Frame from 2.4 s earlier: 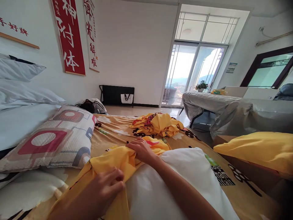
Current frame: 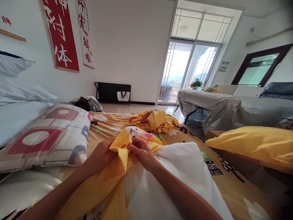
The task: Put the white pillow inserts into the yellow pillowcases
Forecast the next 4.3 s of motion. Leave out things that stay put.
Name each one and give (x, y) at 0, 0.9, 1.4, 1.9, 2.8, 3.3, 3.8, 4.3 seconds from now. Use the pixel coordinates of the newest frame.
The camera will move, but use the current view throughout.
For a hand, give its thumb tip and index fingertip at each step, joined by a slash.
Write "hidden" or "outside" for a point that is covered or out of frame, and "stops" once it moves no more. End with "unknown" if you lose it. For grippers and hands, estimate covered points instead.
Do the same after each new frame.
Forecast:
yellow cartoon-print pillowcase: (112, 173) (123, 164) (123, 159) (114, 157) (118, 157) (125, 156) (122, 157) (116, 161)
left hand: (119, 147)/(121, 148) (124, 144)/(120, 142) (121, 138)/(120, 140) (113, 127)/(113, 132) (122, 137)/(124, 139) (126, 137)/(127, 139) (119, 138)/(116, 145) (120, 140)/(117, 142)
right hand: (128, 146)/(128, 144) (134, 135)/(134, 139) (136, 141)/(134, 140) (124, 139)/(130, 140) (134, 135)/(134, 137) (122, 144)/(127, 146) unknown

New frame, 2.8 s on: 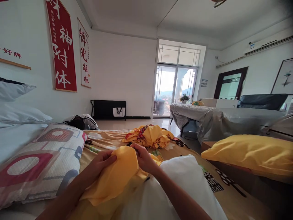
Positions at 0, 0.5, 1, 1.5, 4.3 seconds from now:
yellow cartoon-print pillowcase: (114, 178) (121, 176) (118, 178) (112, 183) (105, 191)
left hand: (117, 156)/(120, 158) (122, 156)/(123, 157) (115, 157)/(112, 165) (116, 159)/(113, 162) (111, 160)/(105, 161)
right hand: (129, 153)/(130, 155) (118, 164)/(123, 166) unknown

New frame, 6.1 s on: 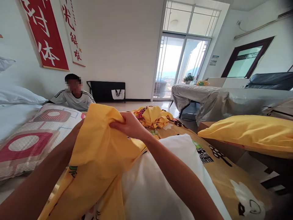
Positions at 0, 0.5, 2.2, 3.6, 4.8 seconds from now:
yellow cartoon-print pillowcase: (98, 160) (96, 160) (101, 135) (108, 135) (107, 148)
white pillow insert: (165, 182) (165, 182) (165, 182) (165, 182) (158, 160)
left hand: (99, 129)/(96, 126) (106, 123)/(103, 124) (88, 111)/(96, 116) (84, 108)/(82, 110) (137, 181)/(140, 183)
right hand: (109, 126)/(114, 126) (106, 133)/(109, 126) (104, 115)/(108, 118) (151, 111)/(149, 114) (156, 190)/(148, 178)

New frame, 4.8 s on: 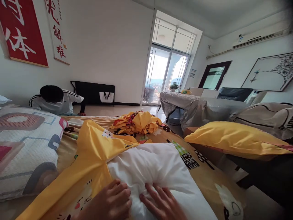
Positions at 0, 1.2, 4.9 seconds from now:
white pillow insert: (153, 177) (153, 168) (141, 182)
left hand: (127, 203)/(131, 204) (137, 169)/(134, 173) (112, 170)/(111, 154)
right hand: (149, 209)/(139, 195) (143, 206)/(146, 205) unknown

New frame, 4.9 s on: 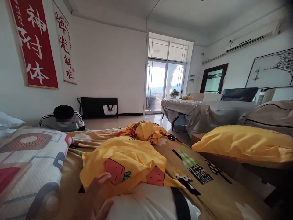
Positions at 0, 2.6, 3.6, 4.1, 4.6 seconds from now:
yellow cartoon-print pillowcase: (126, 162) (115, 173) (115, 161) (106, 167) (106, 167)
white pillow insert: (149, 205) (149, 205) (149, 205) (136, 209) (119, 215)
left hand: (114, 189)/(113, 171) (77, 160)/(81, 157) (88, 181)/(89, 173) unknown

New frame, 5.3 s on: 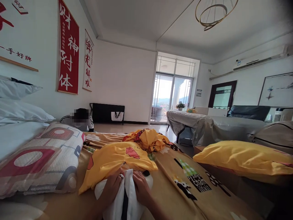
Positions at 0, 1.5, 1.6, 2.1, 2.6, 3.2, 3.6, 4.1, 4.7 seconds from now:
yellow cartoon-print pillowcase: (117, 159) (121, 158) (121, 157) (120, 157) (115, 156) (122, 149) (121, 151) (122, 151) (125, 148)
white pillow insert: (125, 194) (134, 177) (133, 176) (130, 177) (133, 164) (133, 166) (129, 174) (130, 178) (136, 165)
left hand: (121, 176)/(124, 179) (112, 179)/(114, 183) (114, 176)/(118, 171) (115, 171)/(116, 169) (98, 183)/(99, 178) (107, 160)/(111, 158) (107, 160)/(106, 161) (113, 160)/(113, 162) (110, 167)/(111, 165)
right hand: (131, 181)/(128, 184) (134, 192)/(128, 178) (134, 193)/(128, 179) (131, 185)/(125, 174) (146, 163)/(143, 160) (138, 170)/(132, 158) (118, 169)/(117, 170) (119, 174)/(117, 174) (143, 161)/(137, 154)

